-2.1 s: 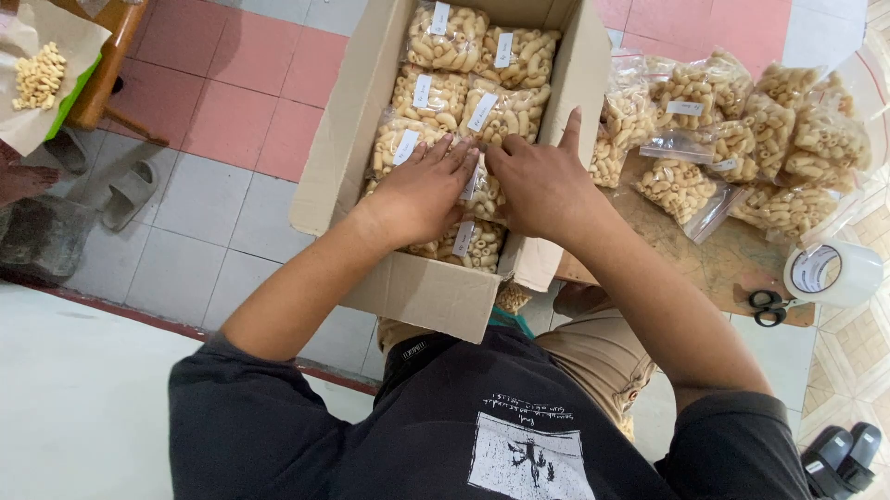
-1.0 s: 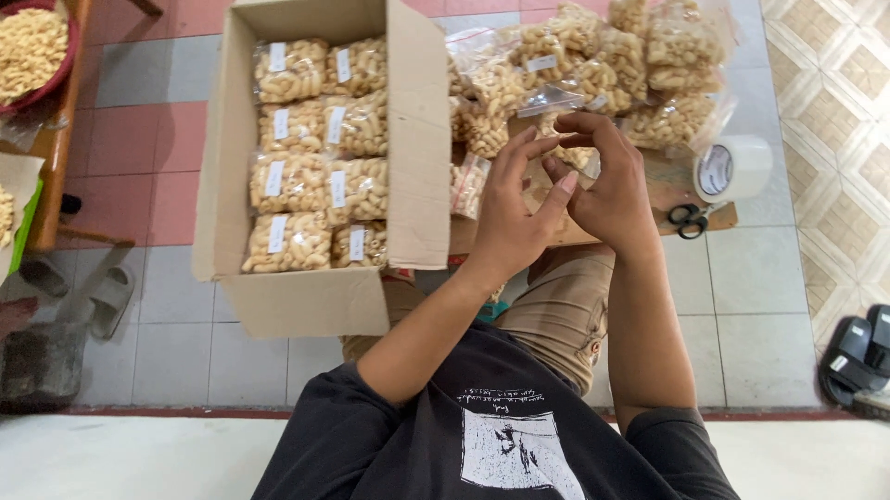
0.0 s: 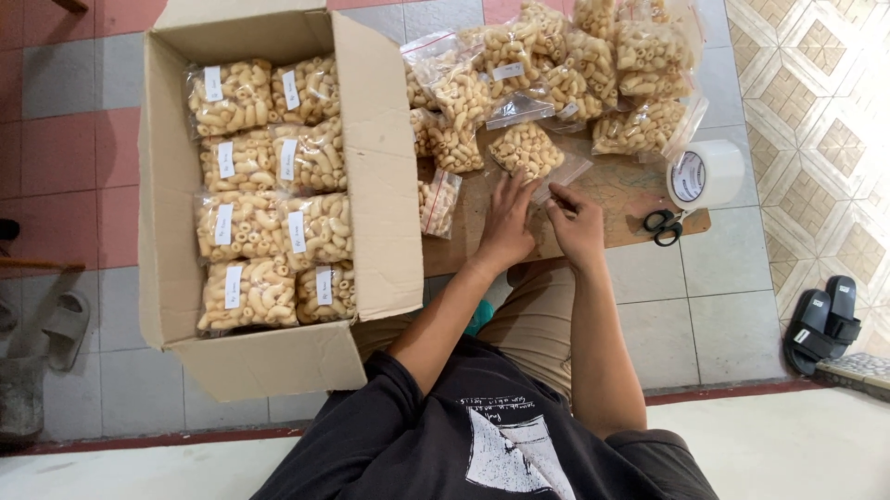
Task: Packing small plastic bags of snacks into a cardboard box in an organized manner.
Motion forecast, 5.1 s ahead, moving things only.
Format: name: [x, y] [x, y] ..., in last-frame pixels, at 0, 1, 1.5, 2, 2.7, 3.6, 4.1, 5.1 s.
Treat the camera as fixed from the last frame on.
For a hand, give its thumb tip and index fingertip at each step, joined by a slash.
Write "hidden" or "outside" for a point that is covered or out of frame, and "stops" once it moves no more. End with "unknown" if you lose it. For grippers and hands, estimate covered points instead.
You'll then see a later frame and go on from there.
clear zip bag of macaroni snacks: [530, 153] [545, 218] [542, 217] [550, 216] [552, 220] [541, 221] stops
left hand: [522, 230]/[540, 181] [526, 209]/[533, 212] [535, 217]/[534, 211] [537, 212]/[537, 212] [549, 233]/[544, 210] [538, 221]/[522, 192] [550, 234]/[537, 204] [545, 227]/[532, 208]
right hand: [549, 201]/[551, 186] [565, 216]/[566, 211] [531, 222]/[547, 213] [534, 228]/[548, 228] [560, 209]/[565, 225] [551, 230]/[567, 199] [556, 227]/[576, 200] [554, 220]/[560, 212]

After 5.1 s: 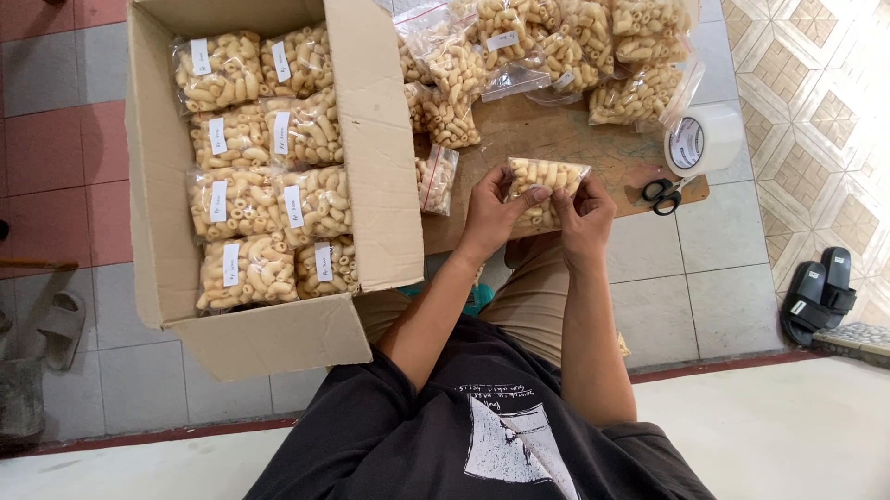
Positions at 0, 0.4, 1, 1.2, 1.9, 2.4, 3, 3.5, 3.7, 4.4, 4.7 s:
clear zip bag of macaroni snacks: [545, 187] [544, 186] [549, 184] [544, 181] [554, 179] [556, 180] [531, 142] [288, 198] [268, 243] [298, 260] [313, 264]
left hand: [548, 192]/[534, 175] [545, 188]/[531, 169] [544, 186]/[537, 165] [540, 183]/[528, 158] [548, 196]/[533, 160] [557, 200]/[533, 171] [526, 297]/[464, 222] [249, 269]/[210, 214] [268, 285]/[232, 217] [241, 281]/[241, 246] [230, 283]/[231, 249]
right hand: [557, 185]/[563, 177] [561, 182]/[564, 168] [562, 184]/[568, 171] [558, 182]/[563, 171] [560, 193]/[574, 167] [566, 192]/[590, 164] [547, 159]/[573, 105] [291, 203]/[259, 143] [246, 240]/[222, 192] [270, 264]/[272, 227] [293, 267]/[283, 237]

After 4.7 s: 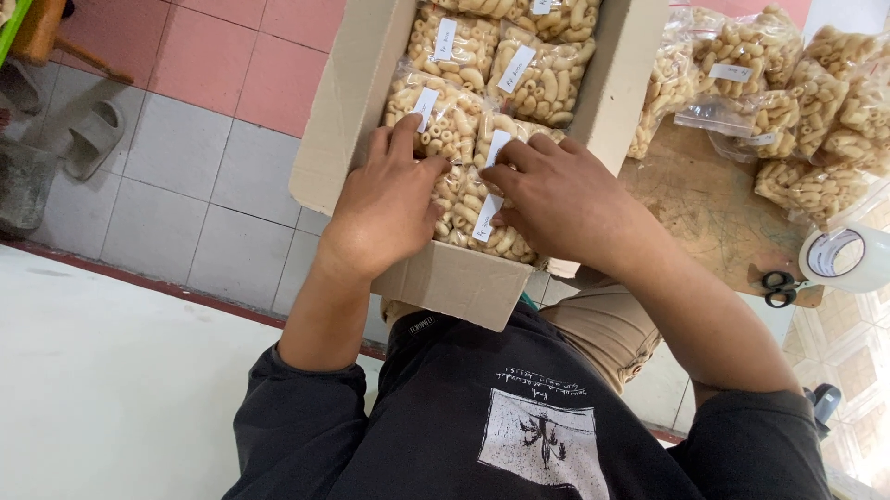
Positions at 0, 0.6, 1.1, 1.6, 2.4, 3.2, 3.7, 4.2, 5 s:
left hand: [431, 209]/[441, 174] [436, 225]/[471, 172] [432, 227]/[452, 175] [449, 227]/[462, 140] [454, 151]/[465, 63] [454, 65]/outside [520, 31]/outside [576, 201]/[580, 180] [797, 227]/[800, 177]
right hand: [499, 222]/[498, 187] [504, 248]/[463, 215] [500, 251]/[469, 214] [501, 236]/[494, 156] [499, 145]/[497, 77] [500, 48]/outside [588, 57]/[580, 17] [681, 157]/[672, 133] outside

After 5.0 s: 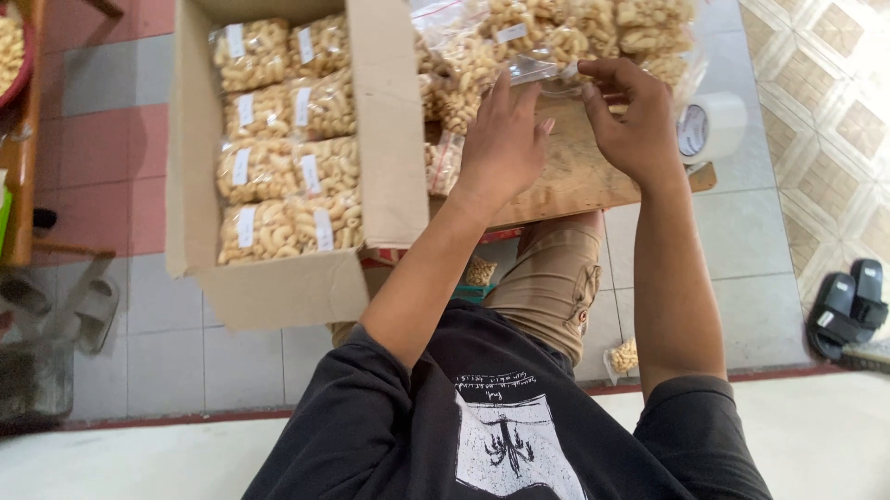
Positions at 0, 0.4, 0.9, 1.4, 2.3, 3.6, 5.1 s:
clear zip bag of macaroni snacks: [665, 76] [665, 76] [661, 83] [633, 106] [581, 179] [538, 185] [536, 199]
left hand: [550, 123]/[535, 84] [611, 144]/[607, 125] [632, 99]/[668, 63] [595, 144]/[617, 104] [579, 163]/[580, 155] [522, 172]/[526, 170] [532, 184]/[512, 160]
right hand: [587, 87]/[579, 69] [643, 119]/[639, 107] [651, 107]/[682, 84] [621, 147]/[634, 114] [599, 165]/[599, 160] [538, 180]/[542, 172] [527, 204]/[555, 164]

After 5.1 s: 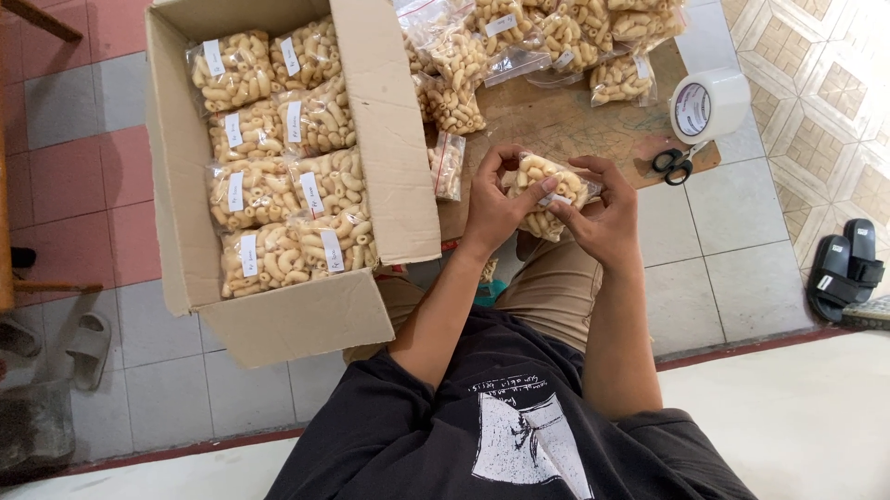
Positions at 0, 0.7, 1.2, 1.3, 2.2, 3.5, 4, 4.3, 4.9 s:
clear zip bag of macaroni snacks: [548, 193] [565, 178] [570, 175] [566, 174] [553, 173] [543, 171] [536, 139] [420, 146] [214, 229]
left hand: [552, 181]/[527, 157] [560, 188]/[543, 152] [563, 183]/[550, 154] [562, 182]/[547, 153] [554, 183]/[541, 152] [547, 172]/[526, 148] [526, 187]/[476, 124] [433, 231]/[352, 154] [146, 255]/[116, 219]
right hand: [550, 202]/[575, 157] [580, 176]/[611, 138] [608, 160]/[604, 156] [603, 156]/[598, 154] [568, 167]/[574, 157] [558, 170]/[565, 148] [570, 133]/[586, 94] [450, 125]/[479, 60] [215, 219]/[199, 174]

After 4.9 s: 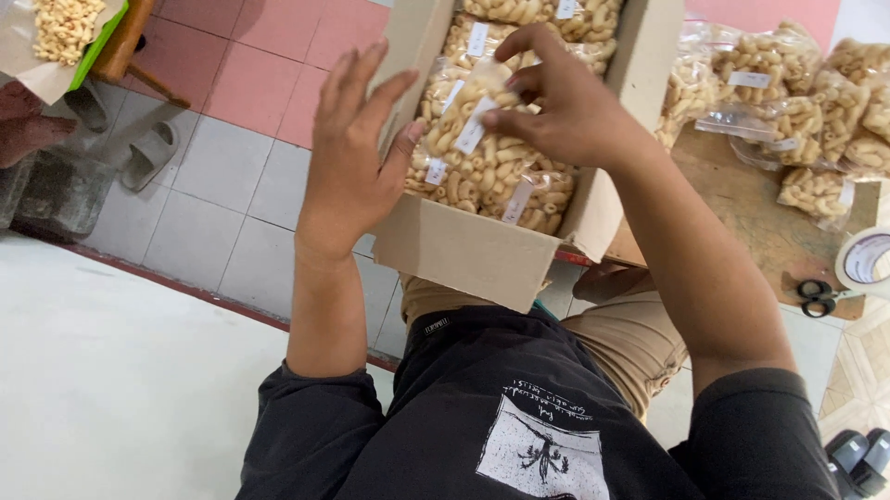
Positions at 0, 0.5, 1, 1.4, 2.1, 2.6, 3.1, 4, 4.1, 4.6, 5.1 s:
clear zip bag of macaroni snacks: [476, 128] [443, 162] [444, 168] [444, 168] [442, 174] [440, 152] [444, 166] [434, 162] stops
left hand: [420, 119]/[413, 69] [413, 154]/[409, 105] [426, 159]/[420, 117] [422, 158]/[416, 120] [418, 157]/[412, 119] [444, 178]/[438, 130] [451, 177]/[443, 140] [540, 169]/[514, 127] [627, 222]/[612, 169] [747, 277]/[746, 239] [736, 257]/[742, 243]
right hand: [488, 120]/[501, 70] [426, 139]/[427, 106] [436, 182]/[426, 117] [429, 175]/[439, 138] [447, 168]/[432, 130] [453, 200]/[450, 133] [465, 193]/[463, 146] [597, 178]/[587, 144] [667, 170]/[671, 138] [774, 222]/[783, 208] [806, 221]/outside

